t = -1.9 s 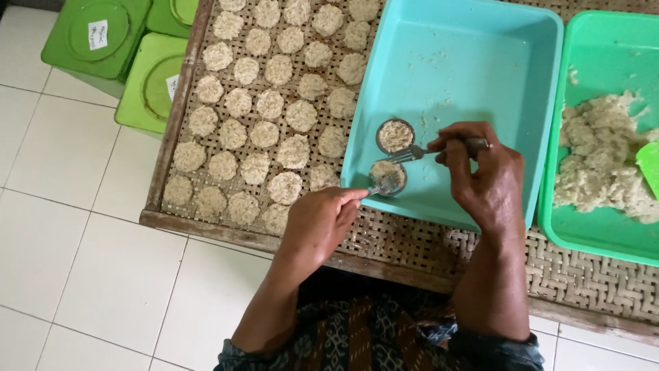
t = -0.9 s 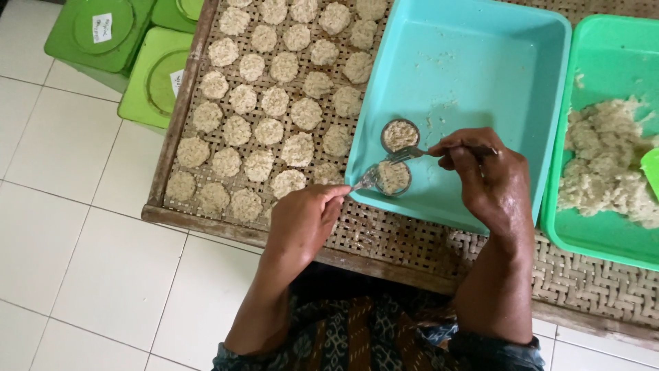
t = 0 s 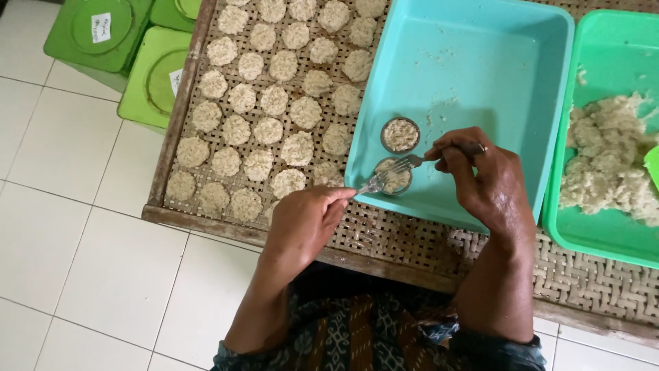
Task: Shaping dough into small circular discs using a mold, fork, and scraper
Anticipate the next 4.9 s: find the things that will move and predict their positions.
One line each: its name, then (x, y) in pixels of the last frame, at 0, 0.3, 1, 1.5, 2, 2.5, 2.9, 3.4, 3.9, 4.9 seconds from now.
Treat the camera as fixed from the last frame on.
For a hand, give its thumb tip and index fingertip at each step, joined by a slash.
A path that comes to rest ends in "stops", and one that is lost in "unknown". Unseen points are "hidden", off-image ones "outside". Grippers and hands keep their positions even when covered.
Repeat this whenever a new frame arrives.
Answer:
small metal fork: (367, 189) (362, 192) (369, 198) (363, 191) (363, 194) (366, 194) (366, 196) (362, 188) (364, 190) (349, 185)
large metal fork: (431, 158) (436, 164) (431, 171) (436, 163) (434, 162) (432, 167) (432, 171) (432, 159) stops
left hand: (338, 203)/(349, 194) (338, 205)/(347, 197) (340, 216)/(353, 203) (339, 209)/(348, 196) (339, 208)/(348, 202) (338, 207)/(351, 198) (340, 210)/(351, 202) (336, 200)/(346, 193) (340, 204)/(349, 198) (327, 205)/(334, 191)
right hand: (448, 148)/(433, 150) (459, 152)/(454, 149) (445, 165)/(443, 154) (452, 153)/(446, 151) (449, 156)/(444, 151) (445, 151)/(435, 152) (451, 161)/(445, 158) (449, 153)/(446, 148) (443, 158)/(440, 150) (439, 161)/(438, 152)

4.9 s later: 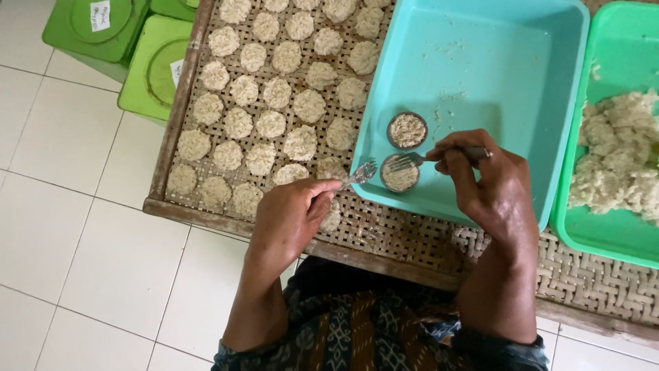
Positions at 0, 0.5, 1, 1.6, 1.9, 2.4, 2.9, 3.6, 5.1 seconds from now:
small metal fork: (351, 179) (367, 186) (372, 184) (370, 179) (373, 173) (381, 145) (375, 140) (389, 139) (407, 156)
large metal fork: (436, 158) (457, 159) (447, 158) (463, 157) (461, 150) (458, 122) (457, 129) (469, 122) (379, 160)
left hand: (329, 200)/(336, 185) (340, 199)/(351, 192) (347, 199)/(357, 192) (347, 193)/(356, 187) (349, 187)/(360, 179) (358, 162)/(368, 152) (353, 159)/(361, 147) (367, 156)/(377, 146) (380, 172)/(396, 176)
right hand: (445, 155)/(443, 146) (475, 150)/(466, 153) (465, 149)/(460, 145) (481, 146)/(473, 143) (484, 141)/(478, 133) (485, 118)/(470, 117) (479, 122)/(466, 122) (492, 117)/(480, 115) (404, 212)/(373, 205)

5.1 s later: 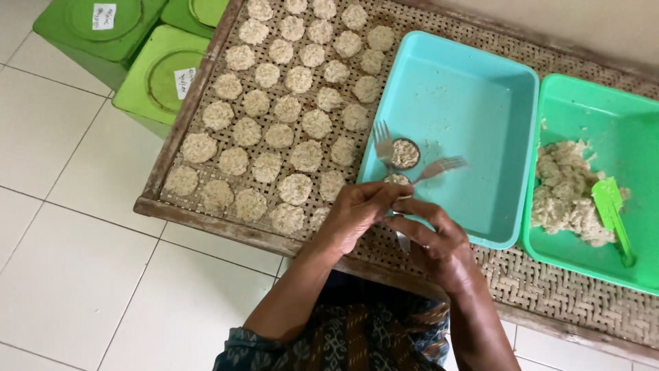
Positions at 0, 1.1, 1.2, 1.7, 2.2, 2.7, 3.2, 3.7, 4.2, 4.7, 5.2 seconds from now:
small metal fork: (420, 177) (382, 144) (381, 144) (379, 148) (379, 150) (376, 149) (372, 145) (375, 147) (376, 148) (377, 153) (378, 155)
large metal fork: (392, 180) (353, 152) (352, 152) (349, 157) (349, 157) (348, 155) (344, 152) (346, 154) (346, 155) (348, 158) (350, 161)
metal ring mold: (404, 154) (406, 152) (406, 153) (406, 152) (407, 153) (422, 132) (413, 124) (409, 126) (406, 121) stops
left hand: (397, 189)/(408, 195) (362, 167)/(374, 165) (363, 168)/(374, 165) (359, 171)/(370, 168) (360, 173)/(370, 171) (358, 172)/(368, 170) (356, 168)/(366, 165) (356, 170)/(366, 166) (358, 172)/(368, 168) (358, 175)/(367, 173) (360, 176)/(369, 175)
right hand: (407, 229)/(386, 219) (421, 137)/(421, 140) (419, 136)/(421, 140) (416, 137)/(422, 142) (414, 141)/(417, 139) (424, 128)/(423, 123) (426, 114)/(422, 103) (424, 112)/(419, 107) (434, 120)/(423, 116) (402, 175)/(391, 174) (405, 177)/(394, 173)

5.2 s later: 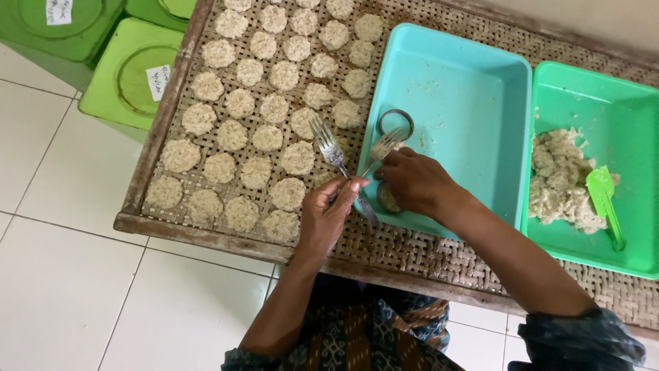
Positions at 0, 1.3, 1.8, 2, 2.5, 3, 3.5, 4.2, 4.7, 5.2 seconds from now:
small metal fork: (372, 164) (377, 168) (377, 164) (377, 164) (376, 165) (376, 161) (370, 155) (374, 154) (399, 165) (412, 173)
large metal fork: (343, 170) (350, 173) (350, 173) (350, 171) (348, 171) (348, 170) (341, 163) (345, 164) (368, 172) (377, 179)
metal ring mold: (391, 196) (413, 186) (430, 199) (429, 202) (426, 203) (427, 112) (402, 99) (410, 100) (412, 94) (412, 94)
left hand: (353, 187)/(363, 184) (359, 189)/(369, 185) (360, 189)/(369, 185) (361, 189)/(369, 185) (360, 188)/(368, 186) (358, 187)/(368, 183) (354, 179)/(363, 177) (355, 180)/(365, 178) (381, 191)/(390, 189) (391, 203)/(398, 198)
right hand: (395, 182)/(383, 177) (410, 168)/(403, 167) (441, 189)/(437, 180) (440, 192)/(437, 180) (436, 190)/(435, 183) (438, 103)/(443, 99) (419, 88)/(418, 88) (423, 89)/(430, 87) (630, 203)/(641, 195) (615, 243)/(629, 232)

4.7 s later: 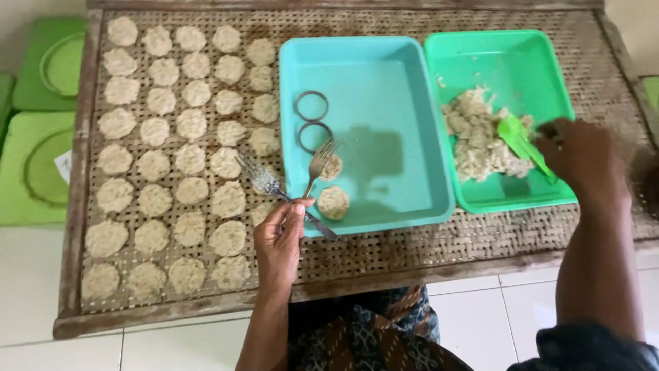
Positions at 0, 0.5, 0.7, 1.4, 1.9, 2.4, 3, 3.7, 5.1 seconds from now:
small metal fork: (312, 179) (324, 183) (328, 184) (330, 187) (331, 188) (330, 191) (330, 190) (331, 188) (280, 173)
large metal fork: (284, 196) (291, 201) (299, 204) (301, 205) (302, 206) (304, 204) (299, 209) (302, 207) (250, 197)
green plastic scraper: (525, 147) (524, 145) (518, 142) (525, 175) (506, 175) (495, 182) (516, 175) (489, 162) (527, 154)
left hand: (302, 210)/(311, 204) (313, 218)/(320, 211) (317, 221)/(323, 212) (318, 222)/(324, 214) (319, 222)/(325, 216) (320, 220)/(328, 213) (317, 225)/(324, 216) (319, 223)/(326, 216) (270, 208)/(279, 198)
right hand: (535, 143)/(543, 132) (542, 179)/(551, 165) (532, 179)/(543, 169) (564, 211)/(552, 182) (540, 199)/(527, 178) (532, 207)/(518, 184) (547, 202)/(537, 185) (522, 186)/(504, 166) (566, 174)/(547, 161)

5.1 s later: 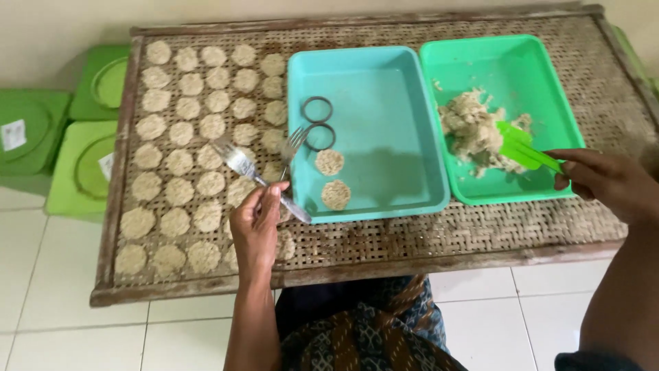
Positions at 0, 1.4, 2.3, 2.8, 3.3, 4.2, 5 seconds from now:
small metal fork: (287, 162) (307, 145) (312, 146) (316, 145) (317, 145) (303, 134) (297, 99)
large metal fork: (261, 181) (299, 142) (302, 147) (302, 145) (302, 147) (290, 141) (290, 96)
green plastic scraper: (527, 150) (344, 122) (377, 119) (505, 145) (494, 155) (485, 119) (336, 92)
small lump of dough: hidden hidden hidden hidden hidden (448, 95) (314, 90)
left hand: (277, 191)/(286, 185) (303, 156)/(307, 156) (306, 160)/(311, 160) (311, 158)/(314, 155) (311, 160)/(313, 157) (297, 150)/(302, 148) (296, 110)/(302, 112)
right hand: (569, 168)/(550, 157) (375, 140)/(361, 124) (417, 151)/(403, 134) (533, 178)/(524, 156) (521, 181)/(511, 163) (514, 147)/(503, 122) (367, 103)/(354, 92)

